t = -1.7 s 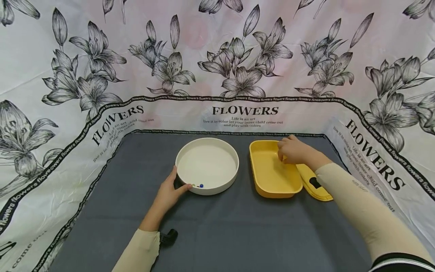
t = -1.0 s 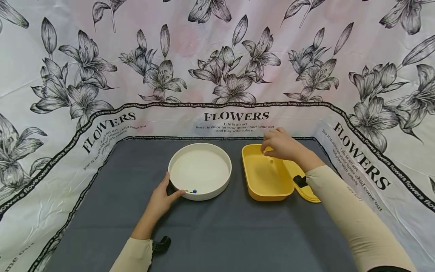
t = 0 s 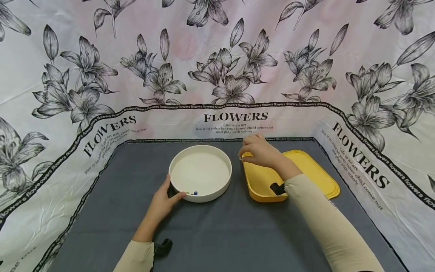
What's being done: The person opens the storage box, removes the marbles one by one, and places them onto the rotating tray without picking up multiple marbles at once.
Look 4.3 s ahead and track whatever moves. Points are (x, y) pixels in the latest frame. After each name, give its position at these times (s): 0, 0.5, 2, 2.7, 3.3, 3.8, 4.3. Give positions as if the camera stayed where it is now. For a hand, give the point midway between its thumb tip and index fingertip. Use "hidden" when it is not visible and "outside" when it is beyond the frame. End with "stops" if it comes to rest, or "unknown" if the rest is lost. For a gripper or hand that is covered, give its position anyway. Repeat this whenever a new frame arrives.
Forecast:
brownish glass marble: (241, 159) (228, 157) (200, 157) (199, 158) (183, 191) stops
right hand: (243, 159) (231, 159) (204, 157) (203, 158) (203, 156) (211, 149) (220, 149)

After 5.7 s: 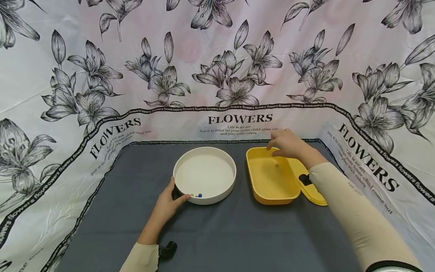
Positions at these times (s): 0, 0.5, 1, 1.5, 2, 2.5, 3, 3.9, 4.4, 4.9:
gray glass marble: (277, 165) (277, 165) (277, 165) (275, 164) (272, 163) (270, 161) (263, 159) (238, 158) (226, 156) (216, 154)
right hand: (272, 154) (278, 162) (277, 165) (278, 164) (276, 164) (272, 161) (265, 157) (239, 158) (227, 155) (217, 154)

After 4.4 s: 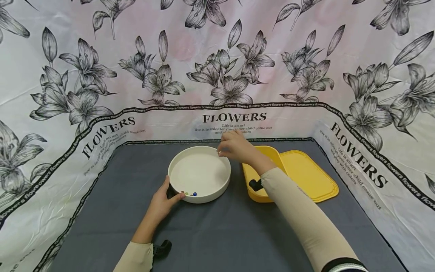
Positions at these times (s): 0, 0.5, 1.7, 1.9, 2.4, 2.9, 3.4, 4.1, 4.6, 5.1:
gray glass marble: (220, 155) (209, 153) (198, 160) (197, 160) (187, 189) stops
right hand: (222, 154) (212, 153) (202, 159) (201, 160) (205, 158) (218, 155) (236, 161) (261, 174) (269, 182) (276, 181)

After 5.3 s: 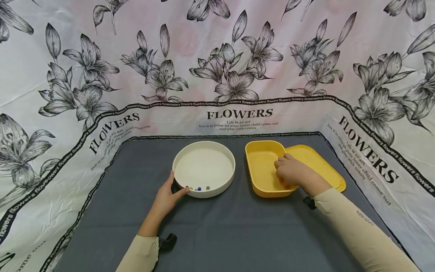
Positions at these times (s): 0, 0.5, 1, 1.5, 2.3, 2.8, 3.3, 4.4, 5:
yellow-green glass marble: hidden hidden hidden hidden (258, 187) (245, 178) (227, 173) (198, 165) (192, 160)
right hand: (286, 182) (286, 186) (264, 191) (262, 191) (264, 182) (254, 173) (240, 168) (214, 157) (206, 155)

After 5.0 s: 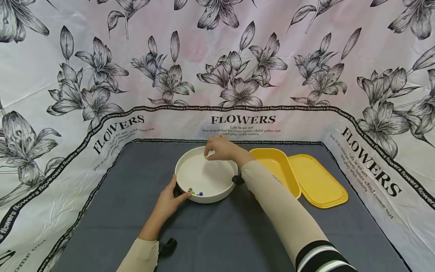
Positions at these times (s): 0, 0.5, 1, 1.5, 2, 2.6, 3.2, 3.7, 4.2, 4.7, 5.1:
yellow-green glass marble: (206, 158) (202, 160) (201, 164) (199, 190) stops
right hand: (209, 158) (207, 160) (206, 163) (207, 163) (218, 161) (241, 171) (260, 181) (266, 189) (264, 197) (264, 197) (261, 189)

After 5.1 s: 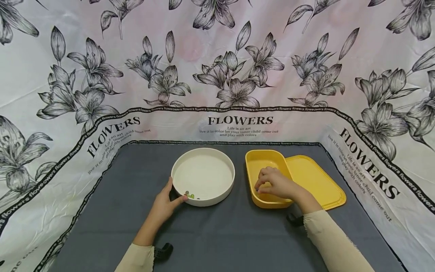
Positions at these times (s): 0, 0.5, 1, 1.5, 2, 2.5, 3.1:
blue glass marble: (258, 191) (249, 179) (232, 170) (216, 166) (205, 164) (200, 163) (200, 171)
right hand: (258, 191) (251, 180) (234, 172) (219, 167) (208, 165) (204, 163) (201, 164)

